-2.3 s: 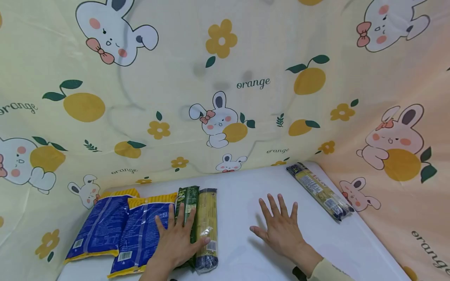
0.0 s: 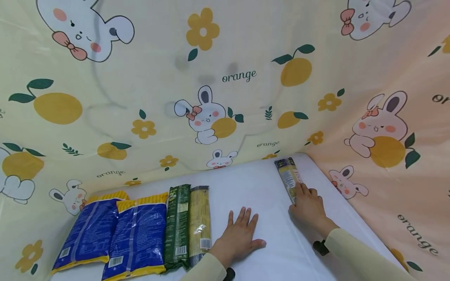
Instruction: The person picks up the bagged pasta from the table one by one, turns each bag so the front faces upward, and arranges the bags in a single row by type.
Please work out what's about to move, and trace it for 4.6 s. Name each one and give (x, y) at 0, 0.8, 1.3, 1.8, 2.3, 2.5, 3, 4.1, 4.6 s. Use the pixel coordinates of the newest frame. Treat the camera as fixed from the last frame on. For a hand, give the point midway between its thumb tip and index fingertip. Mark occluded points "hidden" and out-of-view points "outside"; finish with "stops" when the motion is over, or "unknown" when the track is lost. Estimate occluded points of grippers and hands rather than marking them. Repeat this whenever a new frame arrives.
clear spaghetti bag with gold label: (294, 186) (259, 200) (250, 208) (240, 221) (241, 222) (243, 223) (242, 223) (239, 203) (239, 202)
right hand: (299, 193) (267, 212) (259, 222) (246, 234) (260, 245) (261, 247) (261, 247) (255, 235) (253, 234)

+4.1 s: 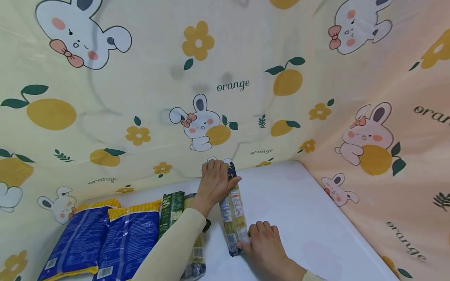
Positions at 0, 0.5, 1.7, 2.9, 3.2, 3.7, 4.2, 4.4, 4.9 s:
clear spaghetti bag with gold label: (233, 209) (232, 209) (230, 202) (222, 206) (222, 207) (221, 207) (223, 211) (228, 216) (235, 222)
left hand: (236, 174) (237, 175) (236, 166) (219, 167) (216, 168) (217, 170) (215, 177) (220, 180) (228, 187)
right hand: (248, 243) (246, 241) (240, 236) (239, 239) (240, 242) (234, 240) (240, 244) (245, 249) (251, 254)

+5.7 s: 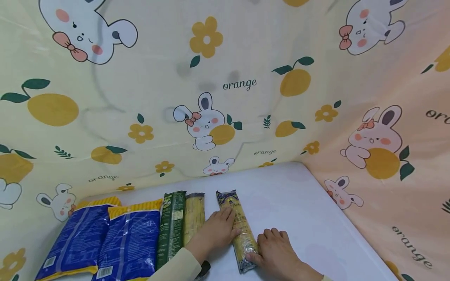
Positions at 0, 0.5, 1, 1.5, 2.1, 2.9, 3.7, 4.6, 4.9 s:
clear spaghetti bag with gold label: (238, 229) (235, 228) (236, 226) (244, 217) (275, 202) (302, 199) stops
La Sicilia spaghetti bag with navy label: (194, 233) (194, 233) (194, 233) (194, 233) (194, 233) (195, 235) (204, 233) (221, 236) (221, 235)
left hand: (242, 219) (241, 224) (213, 222) (201, 224) unknown
right hand: (257, 252) (242, 242) (238, 234) (247, 221) (280, 206) (307, 204) (307, 205) (303, 207) (271, 220)

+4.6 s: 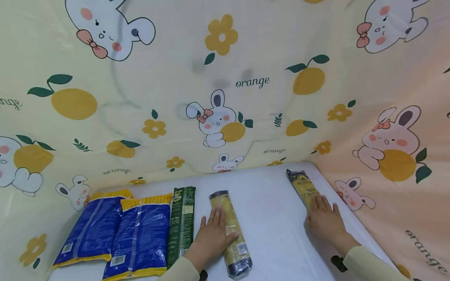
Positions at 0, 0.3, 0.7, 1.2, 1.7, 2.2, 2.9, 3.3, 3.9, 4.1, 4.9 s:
La Sicilia spaghetti bag with navy label: (229, 232) (230, 232) (229, 231) (230, 231) (231, 232) (233, 227) (236, 214) (242, 207) (242, 207) (241, 207) (236, 210)
left hand: (235, 221) (232, 217) (229, 200) (232, 192) (232, 192) (235, 188) (243, 175) (242, 167) (243, 167) (240, 167) (236, 168)
right hand: (313, 207) (280, 218) (255, 249) (253, 260) (252, 261) (252, 260) (249, 246) (256, 237) (251, 240) (249, 242) (254, 242)

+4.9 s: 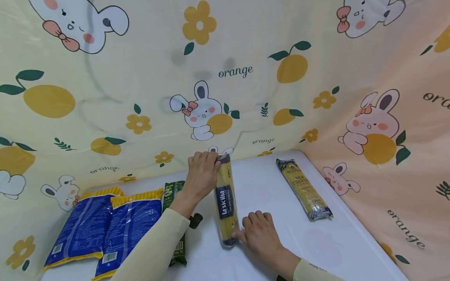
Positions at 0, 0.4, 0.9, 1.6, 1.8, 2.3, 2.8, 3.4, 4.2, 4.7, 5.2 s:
La Sicilia spaghetti bag with navy label: (225, 201) (223, 202) (218, 202) (227, 209) (228, 213) (229, 216) (230, 218) (230, 219) (230, 216) (239, 208) (259, 198)
left hand: (223, 160) (220, 161) (213, 162) (214, 168) (215, 172) (217, 176) (220, 182) (232, 203) (208, 209) (177, 211) (177, 216)
right hand: (244, 232) (238, 228) (234, 227) (245, 232) (247, 235) (248, 237) (248, 236) (231, 227) (233, 225) (243, 216) (261, 206)

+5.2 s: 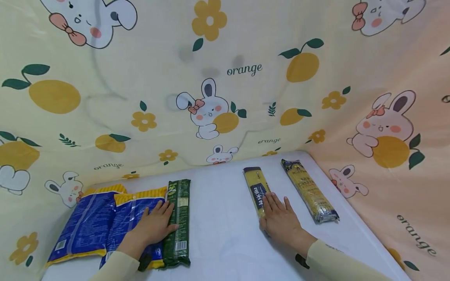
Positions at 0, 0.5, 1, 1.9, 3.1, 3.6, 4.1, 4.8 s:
La Sicilia spaghetti bag with navy label: (264, 199) (279, 194) stops
green spaghetti bag: (177, 221) (177, 221) (177, 221) (179, 221) hidden (219, 220) (219, 220) (218, 223)
right hand: (266, 207) (281, 202) (287, 200) (287, 200) (278, 202) (245, 238) (243, 242) (240, 248)

